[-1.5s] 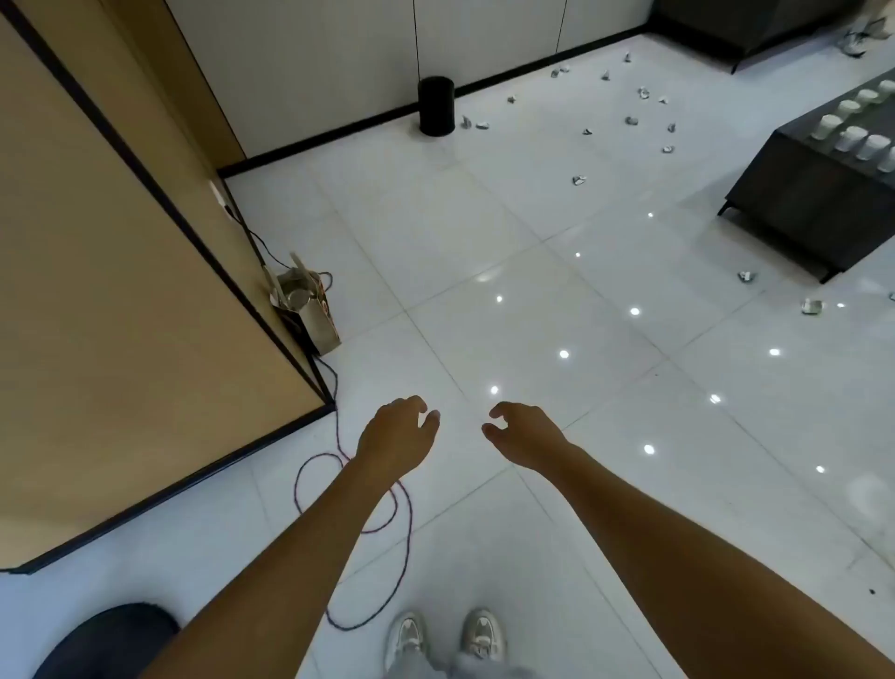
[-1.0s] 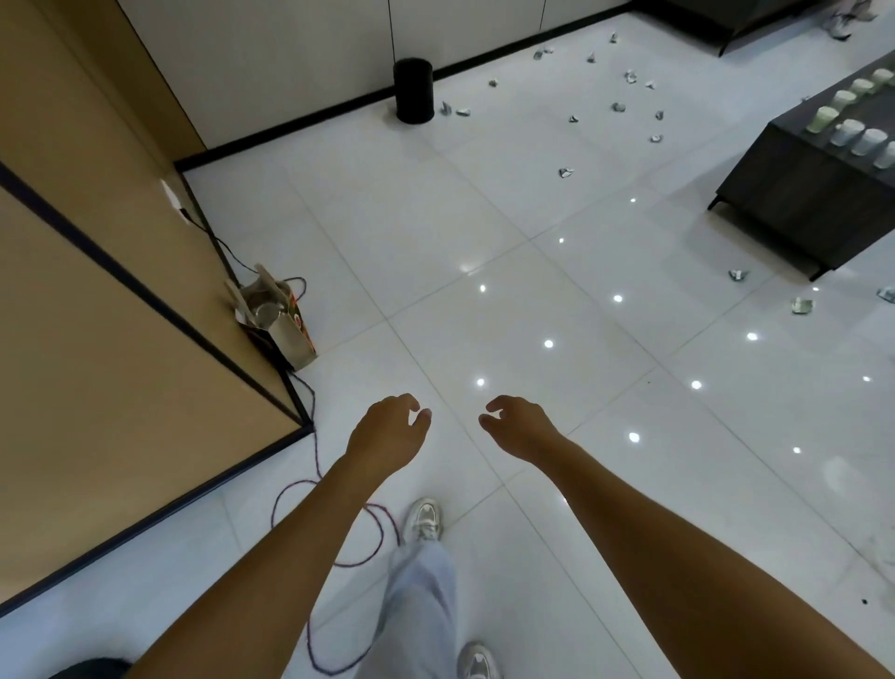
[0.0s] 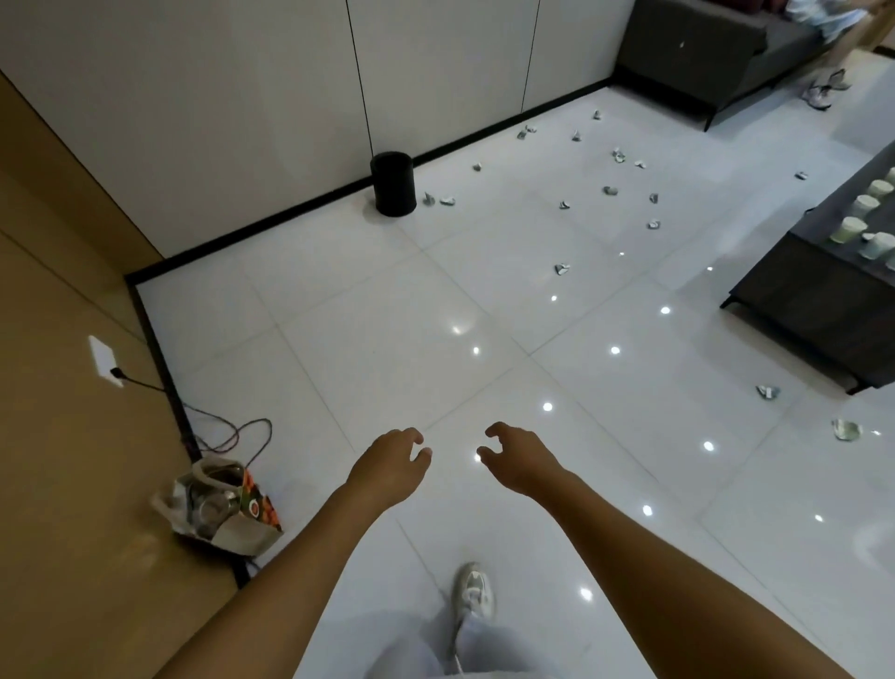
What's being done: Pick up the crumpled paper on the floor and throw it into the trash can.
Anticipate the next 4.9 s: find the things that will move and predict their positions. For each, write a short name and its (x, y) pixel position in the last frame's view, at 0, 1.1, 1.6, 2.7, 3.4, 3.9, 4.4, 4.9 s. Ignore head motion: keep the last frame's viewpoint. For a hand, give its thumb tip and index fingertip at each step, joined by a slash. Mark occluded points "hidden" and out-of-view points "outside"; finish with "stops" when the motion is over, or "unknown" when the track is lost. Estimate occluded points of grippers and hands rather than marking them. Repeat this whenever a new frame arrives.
left hand: (427, 442)/(420, 435) (400, 194)/(396, 201) (424, 129)/(420, 137) (414, 82)/(412, 91) (425, 114)/(424, 119) (420, 162)/(419, 165) (424, 195)/(422, 195) (430, 183)/(426, 187)
right hand: (481, 445)/(489, 428) (431, 202)/(439, 204) (450, 133)/(456, 139) (440, 80)/(444, 88) (442, 109)/(445, 114) (434, 158)/(438, 159) (428, 196)/(431, 193) (432, 190)/(431, 188)

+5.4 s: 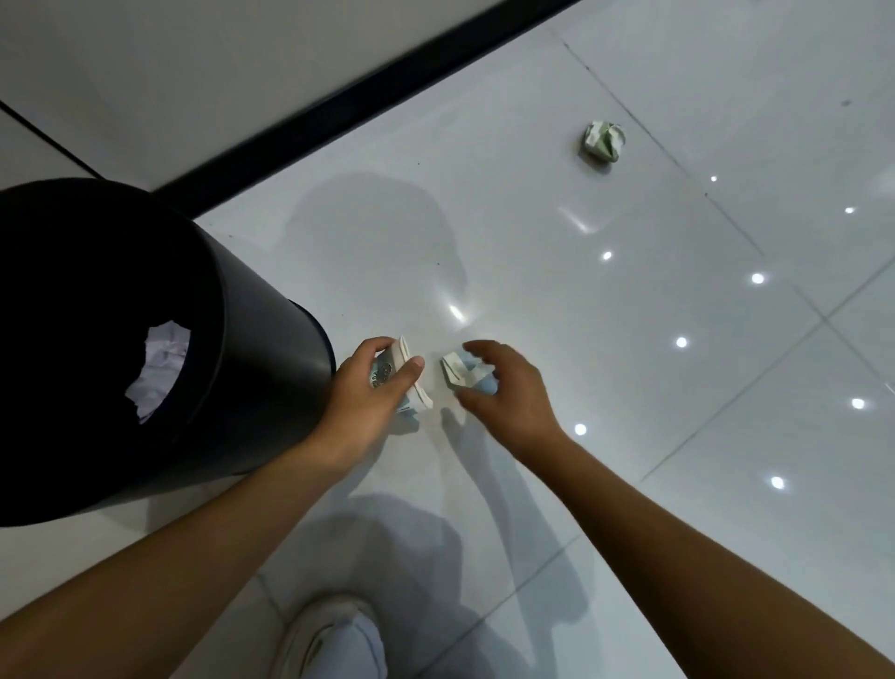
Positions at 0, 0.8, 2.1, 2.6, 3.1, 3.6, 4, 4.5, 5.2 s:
crumpled blue and white paper cup: (399, 375) (425, 322) hidden hidden hidden hidden hidden hidden hidden
crumpled blue and white paper cup: (468, 371) (482, 315) (86, 357) hidden hidden hidden hidden hidden hidden
left hand: (417, 353)/(400, 338) (456, 305)/(430, 267) outside (264, 184)/(259, 138) unknown
right hand: (459, 388)/(467, 343) (449, 344)/(459, 279) (14, 390)/outside (341, 251)/(357, 166) outside unknown

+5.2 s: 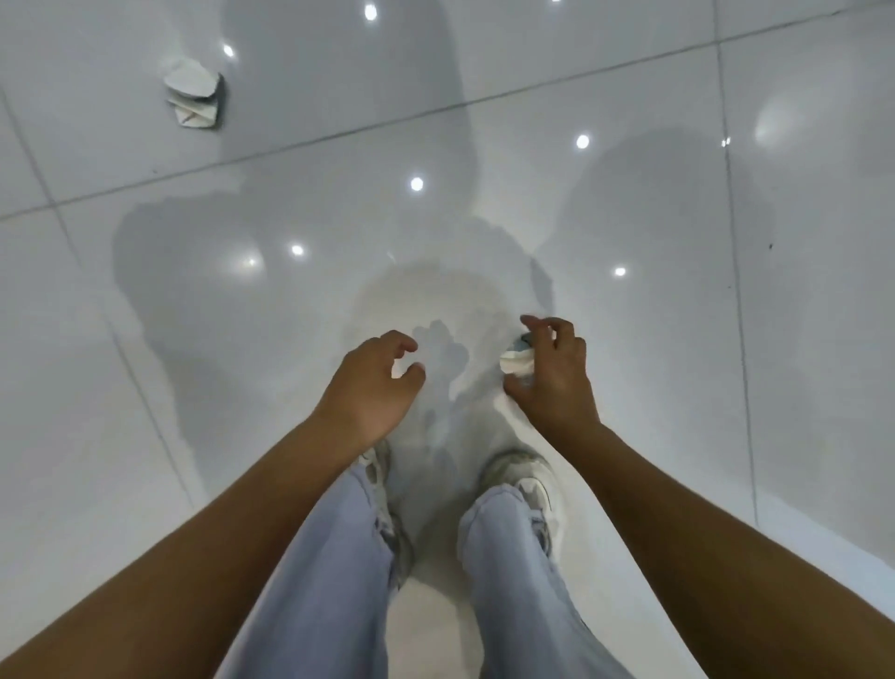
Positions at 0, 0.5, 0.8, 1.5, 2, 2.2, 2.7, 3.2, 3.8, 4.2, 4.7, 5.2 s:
crumpled blue and white paper cup: (519, 357) (224, 490) hidden outside outside (28, 159) outside hidden hidden hidden outside outside
crumpled mostly white paper cup: (193, 94) (193, 94) (193, 94) (193, 94) (193, 94) (190, 103) outside hidden hidden hidden outside hidden
left hand: (421, 356)/(418, 338) (276, 489)/(284, 422) unknown
right hand: (503, 376)/(521, 321) (163, 621)/(133, 327) unknown

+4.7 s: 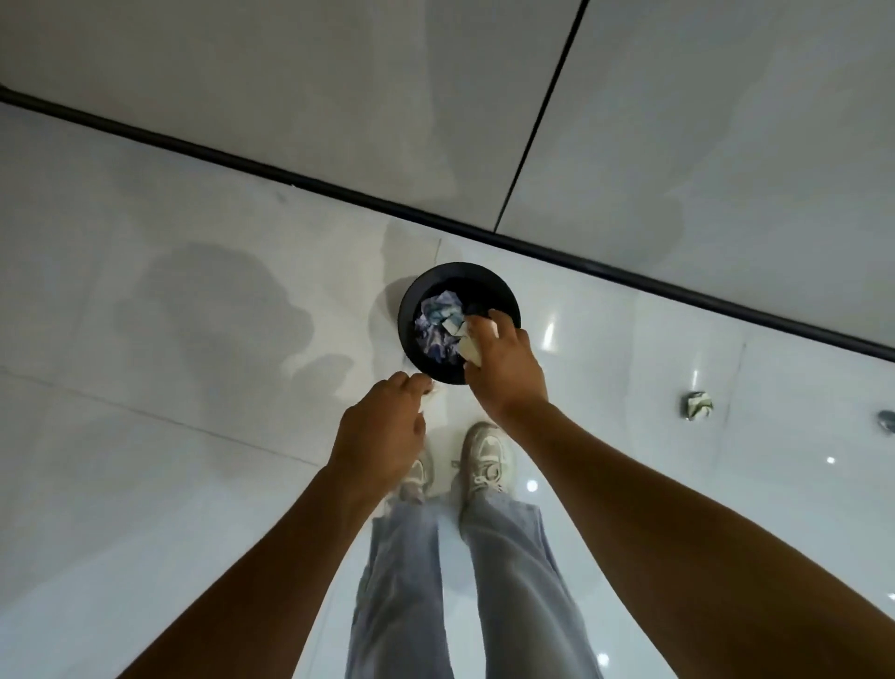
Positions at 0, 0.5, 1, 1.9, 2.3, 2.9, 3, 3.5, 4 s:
crumpled blue and white paper cup: (427, 398) (467, 326) hidden hidden hidden hidden hidden hidden hidden
crumpled green and white paper cup: (698, 406) (698, 406) (698, 406) (698, 406) (698, 406) (695, 402) (694, 401) (772, 421) outside
left hand: (423, 402)/(428, 366) (450, 342)/(462, 308) (499, 371)/(504, 346) (816, 479)/(816, 460) (798, 442)/(800, 426) (705, 388)/(704, 381) (703, 388)/(702, 381) (767, 417)/(804, 402) outside
right hand: (471, 360)/(474, 314) (495, 364)/(504, 324) (561, 397)/(573, 363) (869, 519)/(886, 503) (819, 478)/(831, 465) (691, 416)/(709, 407) (690, 415)/(709, 404) (772, 432)/(793, 418) outside

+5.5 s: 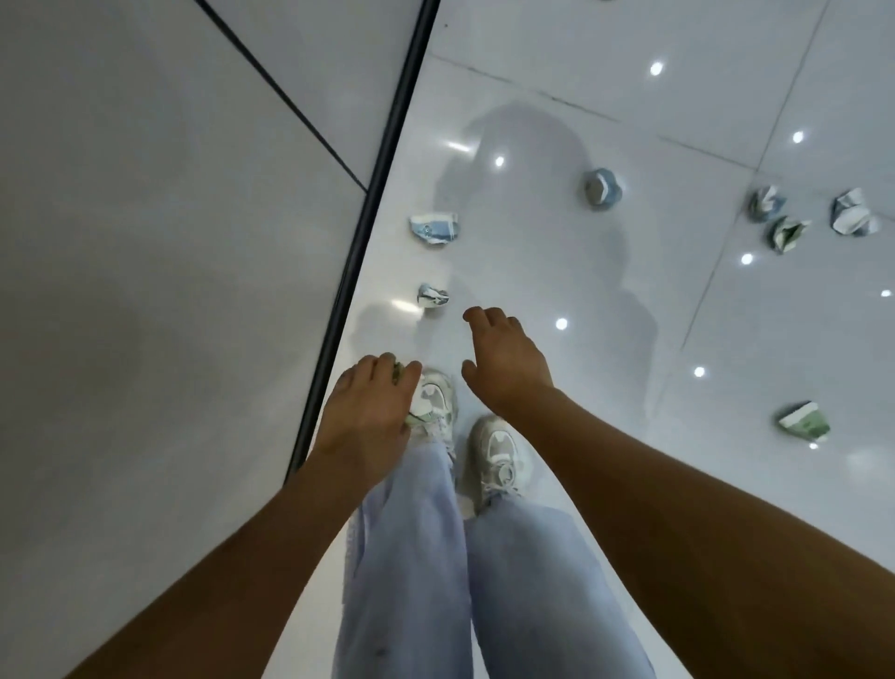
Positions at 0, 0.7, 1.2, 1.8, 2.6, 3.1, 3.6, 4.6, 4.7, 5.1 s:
crumpled green and white paper cup: (417, 396) (389, 329) (390, 442) outside outside outside outside hidden hidden hidden
small crumpled blue-gray paper cup: (432, 297) (430, 295) (451, 408) outside outside outside outside hidden hidden hidden
left hand: (398, 421)/(409, 365) (388, 340)/(384, 302) (385, 459)/(370, 392) outside outside outside outside outside outside outside
right hand: (474, 355)/(470, 311) (438, 315)/(423, 296) (471, 432)/(434, 394) outside outside outside outside outside outside outside

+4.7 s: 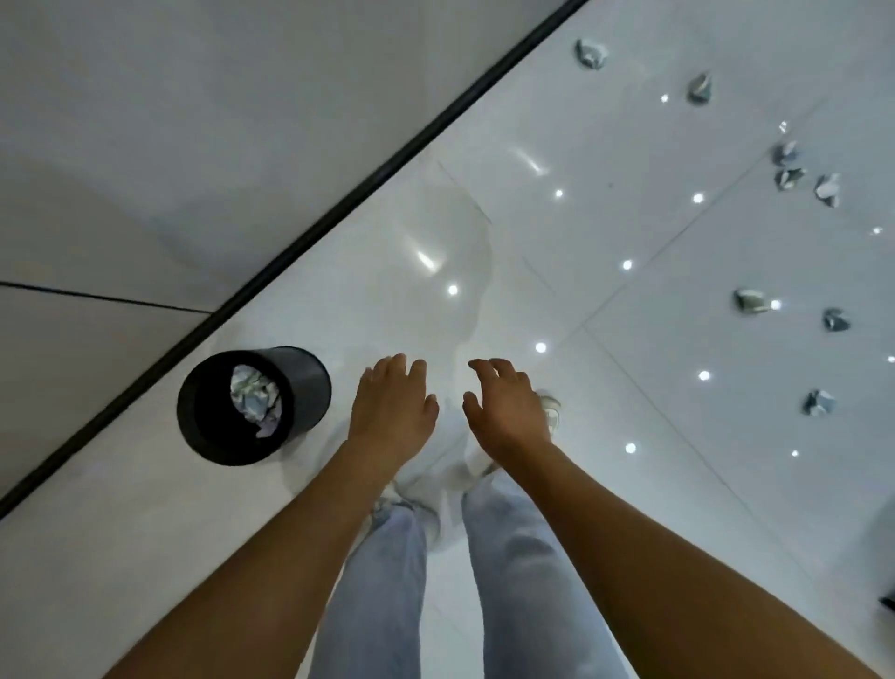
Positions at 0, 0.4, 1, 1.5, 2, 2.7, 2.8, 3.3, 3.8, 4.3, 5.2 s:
flattened green and white paper cup: (752, 301) (752, 301) (752, 301) (752, 301) (752, 301) (776, 291) (799, 289) outside outside outside outside
crumpled blue and white paper cup: (819, 403) (819, 403) (819, 403) (819, 403) (819, 403) (819, 403) (819, 403) (819, 403) (819, 403) (819, 403) outside
left hand: (435, 387)/(421, 355) (673, 355)/(653, 326) outside/(877, 253) outside (803, 244)/(800, 234) (786, 274)/(801, 263) (804, 276)/(830, 266) outside outside outside outside
right hand: (468, 388)/(473, 356) (714, 362)/(718, 335) outside outside (793, 294)/(809, 289) (768, 295)/(803, 281) (792, 291)/(830, 277) outside outside outside outside

